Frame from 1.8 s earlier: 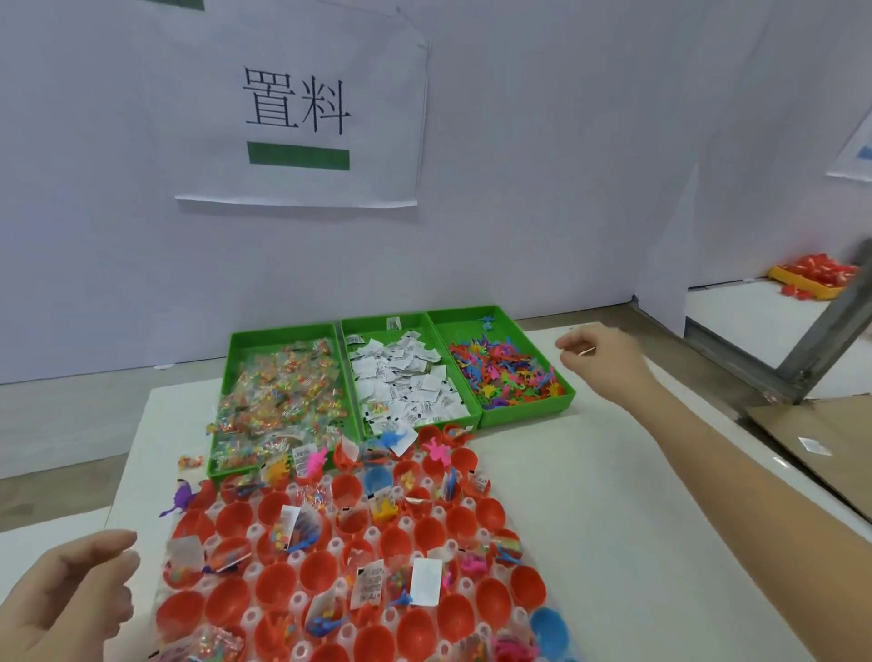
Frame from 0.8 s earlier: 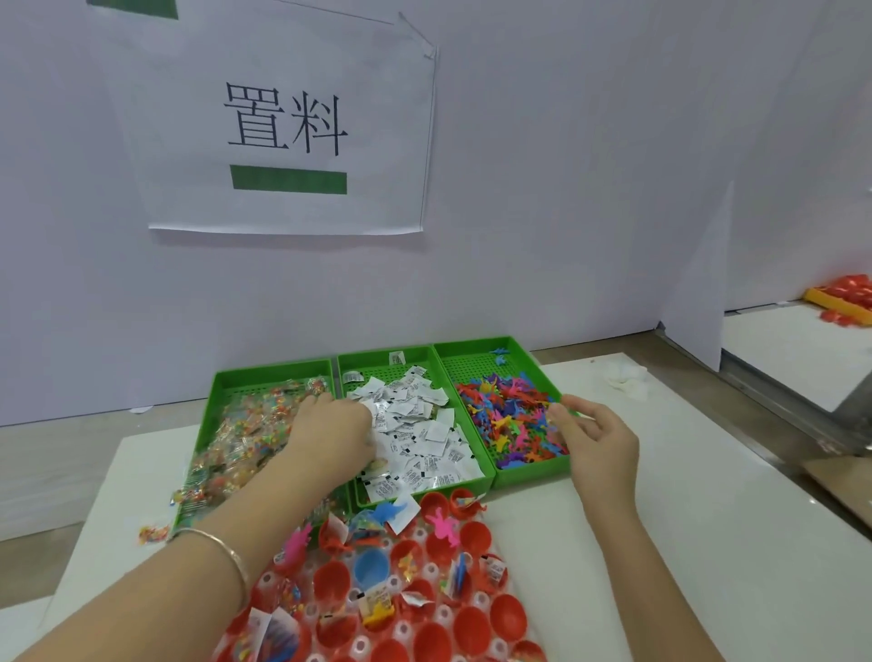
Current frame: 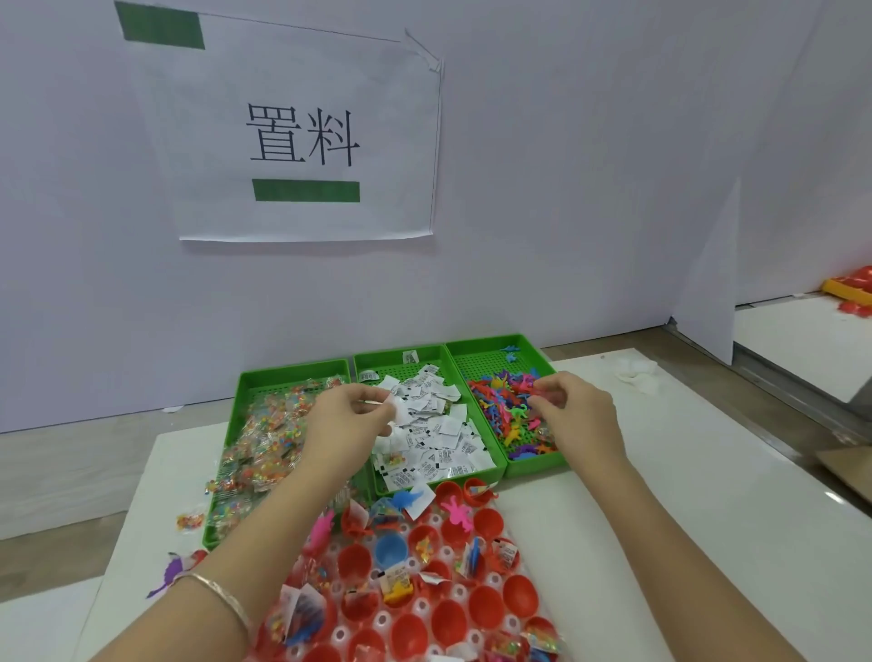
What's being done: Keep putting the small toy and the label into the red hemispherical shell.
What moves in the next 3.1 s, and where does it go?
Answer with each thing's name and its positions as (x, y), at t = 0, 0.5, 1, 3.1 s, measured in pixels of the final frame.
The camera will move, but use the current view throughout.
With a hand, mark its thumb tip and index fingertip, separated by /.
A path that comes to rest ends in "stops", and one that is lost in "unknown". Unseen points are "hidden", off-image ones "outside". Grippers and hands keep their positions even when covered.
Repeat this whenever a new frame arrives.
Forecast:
small pink toy: (529, 397) (439, 434) (467, 442) hidden
left hand: (389, 402)/(393, 401) (440, 418)/(444, 418) (310, 436)/(301, 439) unknown
right hand: (530, 397)/(531, 389) (443, 427)/(445, 423) (474, 437)/(476, 423) unknown

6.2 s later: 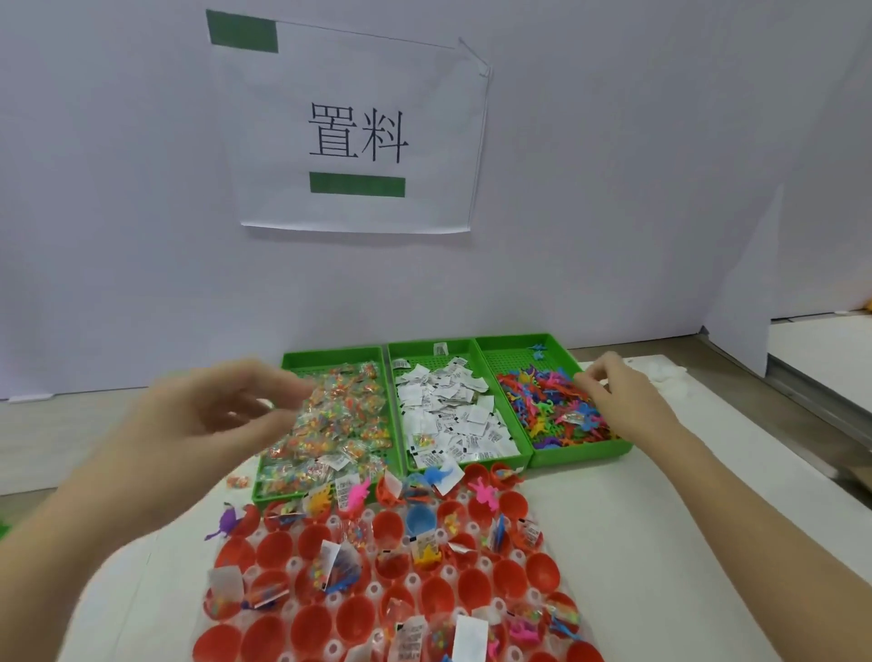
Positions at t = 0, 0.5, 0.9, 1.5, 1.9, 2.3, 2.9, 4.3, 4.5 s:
small red toy: hidden (614, 429) (575, 383) (528, 396) (525, 403) (517, 406) (501, 410) (527, 403) (475, 433)
white paper label: hidden hidden (424, 398) (418, 395) (418, 396) (420, 400) (438, 405) (515, 413) (461, 447)

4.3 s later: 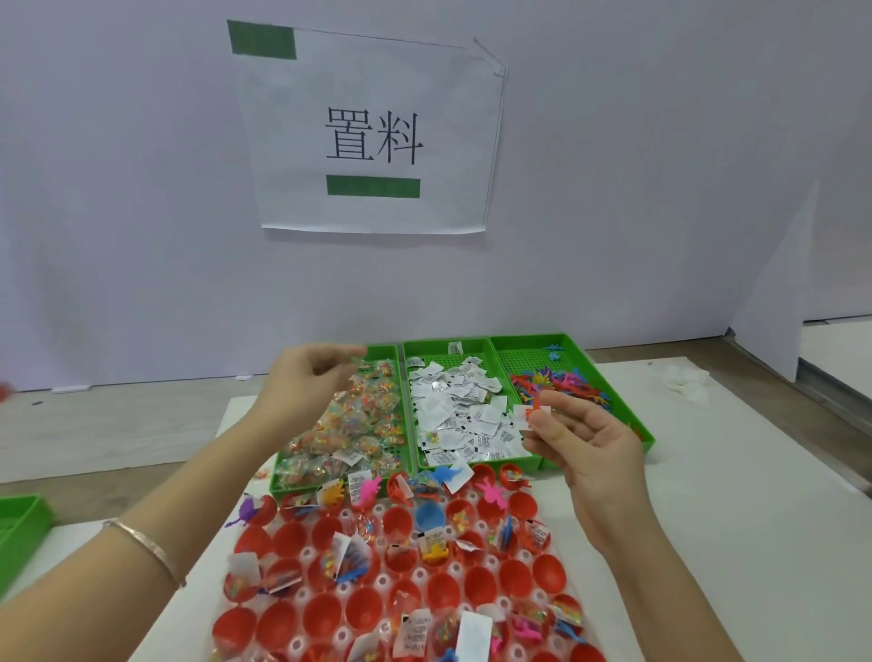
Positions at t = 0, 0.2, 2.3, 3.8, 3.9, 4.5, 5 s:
small red toy: (535, 407) (479, 431) outside hidden hidden hidden hidden
white paper label: (523, 416) (465, 450) outside hidden hidden hidden hidden
left hand: (351, 365)/(361, 348) (396, 415)/(412, 391) outside (385, 409)/(393, 390) (412, 408)/(426, 393) (450, 416)/(448, 416) (451, 402)/(440, 404)
right hand: (538, 417)/(538, 395) (479, 455)/(476, 428) outside (538, 423)/(538, 397) (529, 424)/(529, 401) (564, 402)/(567, 381) (566, 388)/(570, 420)

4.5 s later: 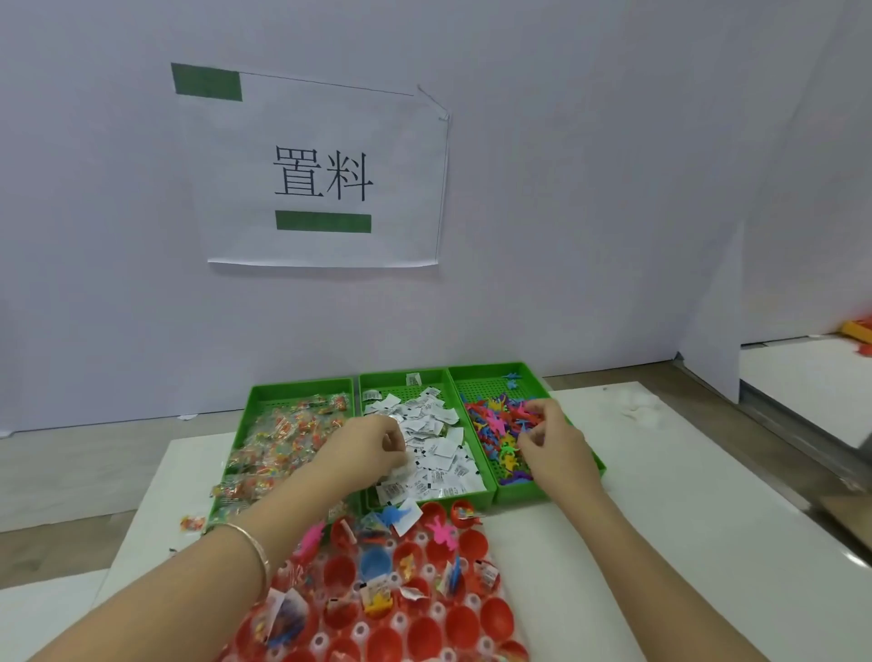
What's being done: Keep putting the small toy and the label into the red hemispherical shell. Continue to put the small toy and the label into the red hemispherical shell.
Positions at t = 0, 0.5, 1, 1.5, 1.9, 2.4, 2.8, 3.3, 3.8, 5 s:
small green toy with white label: hidden hidden (444, 424) (428, 420) (379, 466) outside outside outside outside outside
left hand: (403, 451)/(402, 451) (404, 437)/(392, 439) (413, 411)/(412, 422) (421, 426)/(426, 424) (319, 458)/(335, 444) outside outside outside outside outside
right hand: (518, 432)/(521, 411) (519, 418)/(524, 451) (445, 431)/(443, 431) (423, 425)/(425, 420) (371, 480)/(379, 467) outside outside outside outside outside

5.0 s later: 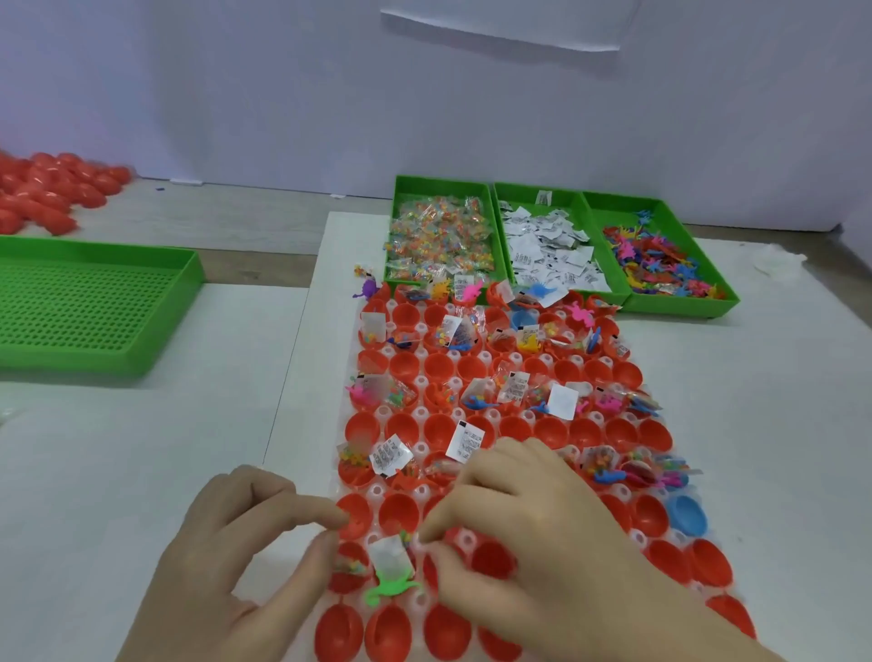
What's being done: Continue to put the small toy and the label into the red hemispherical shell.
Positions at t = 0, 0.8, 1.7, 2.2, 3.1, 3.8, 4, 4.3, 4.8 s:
small red toy with label: hidden hidden (702, 231) (636, 235) (641, 226) (588, 221) (539, 230) (547, 249) (500, 496)
clear candy packet: hidden hidden hidden hidden hidden (464, 202) (524, 219) (545, 244) (496, 494)
left hand: (336, 543)/(350, 515) (507, 200)/(515, 201) (582, 280)/(579, 276) (599, 220)/(593, 222) (509, 209)/(519, 190) (458, 187)/(462, 193) (508, 199)/(520, 203) (545, 222)/(565, 221) (513, 521)/(523, 503)
right hand: (433, 556)/(425, 552) (621, 273)/(626, 261) (699, 239)/(710, 229) (647, 228)/(637, 232) (654, 219)/(643, 222) (604, 217)/(582, 220) (540, 219)/(537, 220) (552, 232)/(551, 227) (503, 498)/(502, 485)

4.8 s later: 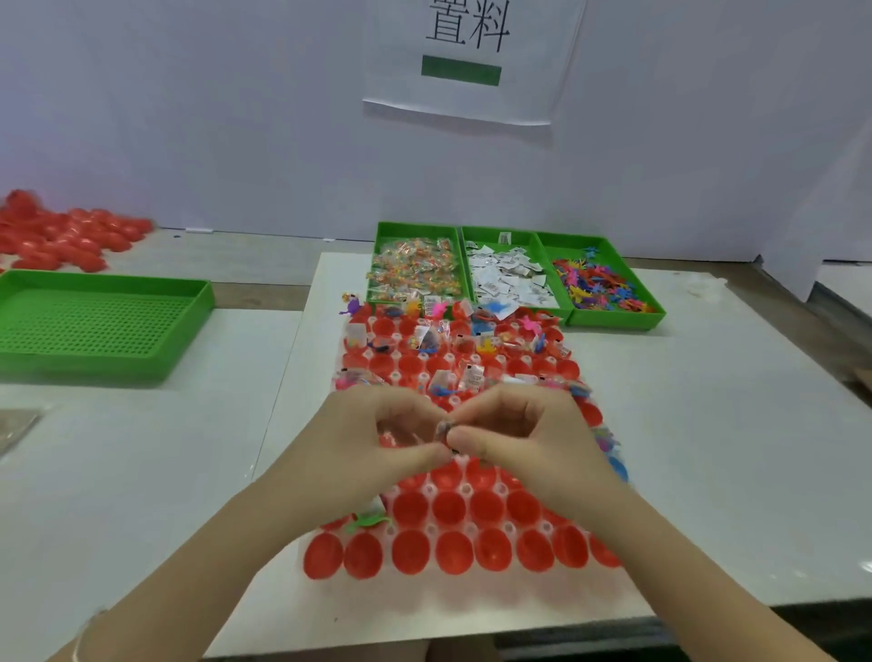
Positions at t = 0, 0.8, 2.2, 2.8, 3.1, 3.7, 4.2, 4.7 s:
small red toy with label: (444, 433) (408, 499) hidden hidden hidden hidden hidden hidden
clear candy packet: (441, 431) (405, 499) hidden hidden hidden hidden hidden hidden
small bright pink toy: hidden hidden hidden (627, 272) (634, 275) (563, 226) (542, 237) (550, 246)
left hand: (455, 452)/(460, 436) (377, 551)/(384, 519) (435, 246)/(444, 243) (496, 267)/(498, 260) (492, 277)/(480, 287) (536, 238)/(542, 236) (530, 241)/(536, 235) (476, 237)/(484, 220)
right hand: (448, 437)/(445, 423) (398, 511)/(388, 470) (598, 295)/(600, 291) (629, 276)/(631, 272) (639, 279)/(642, 274) (569, 222)/(555, 223) (539, 231)/(523, 235) (546, 247)/(536, 245)

